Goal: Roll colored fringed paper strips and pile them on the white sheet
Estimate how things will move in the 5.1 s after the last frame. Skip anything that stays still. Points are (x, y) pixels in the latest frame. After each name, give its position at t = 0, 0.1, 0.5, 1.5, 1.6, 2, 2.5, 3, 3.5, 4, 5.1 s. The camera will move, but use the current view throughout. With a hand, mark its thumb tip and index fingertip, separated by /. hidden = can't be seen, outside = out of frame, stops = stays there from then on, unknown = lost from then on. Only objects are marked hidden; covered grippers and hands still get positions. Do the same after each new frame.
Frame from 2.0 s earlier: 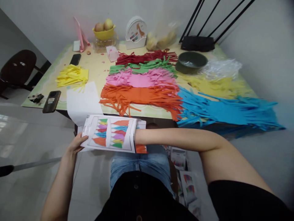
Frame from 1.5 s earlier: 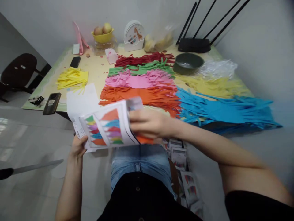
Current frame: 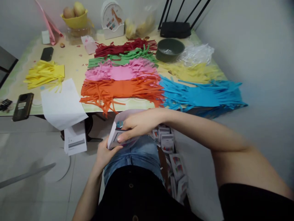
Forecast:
white packet with tassel garland picture: (123, 130) (124, 132) (122, 134) (119, 132) (121, 135) (124, 138) (120, 138) (119, 132) (119, 130) (114, 132) (123, 143)
bunch of multicolored fringed paper: (120, 125) (119, 126) (125, 122) (119, 129) (119, 134) (120, 135) (124, 123) (120, 124) (118, 126) hidden hidden
left hand: (122, 145)/(117, 138) (124, 147)/(119, 141) (120, 143)/(116, 143) (121, 144)/(116, 141) (123, 146)/(118, 140) (126, 152)/(122, 146) (118, 144)/(115, 144) (119, 143)/(114, 141) (123, 142)/(117, 138) (114, 137)/(111, 135) (103, 124)/(100, 120)
right hand: (115, 143)/(134, 142) (109, 146)/(136, 143) (126, 100)/(132, 110) (124, 135)/(124, 130) (121, 146)/(127, 143) (113, 152)/(134, 151) (131, 117)/(129, 115) (133, 113)/(134, 115) (122, 121)/(122, 122) (132, 118)/(132, 111) (134, 117)/(134, 112)

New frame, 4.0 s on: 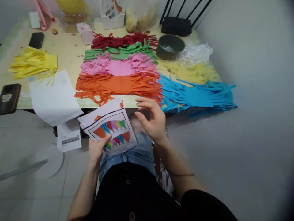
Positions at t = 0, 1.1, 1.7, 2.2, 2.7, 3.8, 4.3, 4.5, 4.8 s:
white packet with tassel garland picture: (111, 130) (120, 141) (120, 142) (121, 142) (121, 142) (121, 143) (119, 140) stops
left hand: (111, 135)/(107, 132) (100, 121)/(97, 117) (100, 120)/(96, 119) (105, 118)/(105, 119) (100, 123)/(95, 113) (103, 123)/(103, 126) (100, 123)/(96, 125) (99, 123)/(99, 123) (99, 122)/(97, 120)
right hand: (131, 116)/(131, 108) (132, 115)/(132, 110) (132, 116)/(131, 114) (129, 117)/(127, 115) (133, 117)/(130, 115) (103, 119)/(106, 121) (123, 106)/(121, 106) (131, 116)/(131, 114) (132, 115)/(133, 112)

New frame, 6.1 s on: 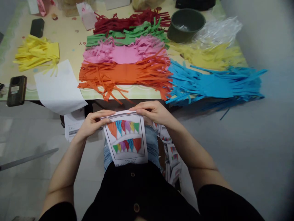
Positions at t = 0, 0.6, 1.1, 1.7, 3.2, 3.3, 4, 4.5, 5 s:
white packet with tassel garland picture: (125, 138) (126, 137) (126, 138) (127, 140) (128, 141) (129, 141) (127, 141) (127, 139) (96, 141)
left hand: (111, 121)/(114, 114) (112, 117)/(118, 111) (113, 116)/(116, 112) (114, 119)/(119, 116) (114, 125)/(115, 119) (110, 122)/(115, 119) (106, 129)/(115, 122) (118, 122)/(122, 119) (90, 126)/(92, 123)
right hand: (135, 112)/(128, 111) (133, 112)/(127, 111) (133, 111)/(127, 111) (136, 116)/(129, 116) (140, 117)/(130, 117) (140, 118)/(130, 117) (138, 123)/(127, 121) (133, 118)/(128, 115) (100, 119)/(97, 120)

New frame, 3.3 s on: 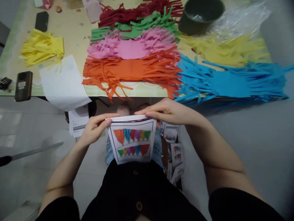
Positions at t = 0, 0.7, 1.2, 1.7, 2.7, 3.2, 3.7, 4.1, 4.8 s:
white packet with tassel garland picture: (132, 140) (130, 140) (130, 138) (99, 139) (73, 116) (73, 117) (73, 116) (79, 111) (123, 132)
small clear sticker: hidden hidden hidden hidden hidden (67, 81) (71, 72) (65, 76) (116, 108)
left hand: (114, 120)/(118, 116) (109, 127)/(119, 120) (122, 120)/(126, 117) (93, 123)/(95, 120) (70, 100)/(73, 101) (70, 99)/(74, 100) (63, 94)/(66, 93) (65, 92)/(67, 90) (115, 112)/(117, 109)
right hand: (145, 117)/(134, 116) (143, 122)/(131, 119) (138, 117)/(132, 113) (103, 117)/(100, 118) (78, 85)/(76, 85) (70, 81)/(66, 82) (67, 67)/(62, 62) (59, 71)/(61, 55) (119, 108)/(114, 99)

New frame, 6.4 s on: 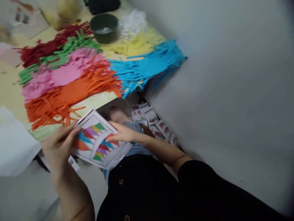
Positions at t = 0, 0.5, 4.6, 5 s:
white packet with tassel garland picture: (99, 141) (106, 112) hidden hidden
left hand: (80, 129)/(78, 122) (121, 129)/(105, 108) unknown
right hand: (106, 141)/(106, 129) (124, 128)/(125, 119) (44, 47)/(41, 46) (7, 60)/outside

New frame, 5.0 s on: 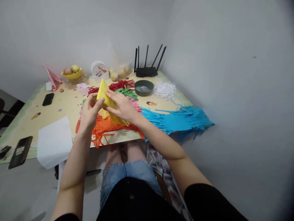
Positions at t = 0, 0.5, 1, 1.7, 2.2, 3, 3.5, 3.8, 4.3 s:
folded yellow fringed paper: (109, 103) (110, 115) (110, 117) (107, 115) (105, 116) (103, 118) (104, 125) (103, 125) (112, 122)
left hand: (105, 99)/(101, 98) (109, 106)/(103, 101) (107, 108)/(103, 102) (103, 107)/(100, 101) (100, 107)/(98, 101) (97, 104)/(98, 101) (93, 101)/(95, 104) (96, 103)/(96, 103) (95, 104)/(95, 105)
right hand: (102, 110)/(101, 94) (106, 111)/(101, 97) (107, 108)/(100, 99) (103, 107)/(97, 97) (100, 110)/(95, 98) (99, 107)/(93, 99) (99, 104)/(97, 106) (96, 109)/(95, 99) (109, 96)/(107, 100)

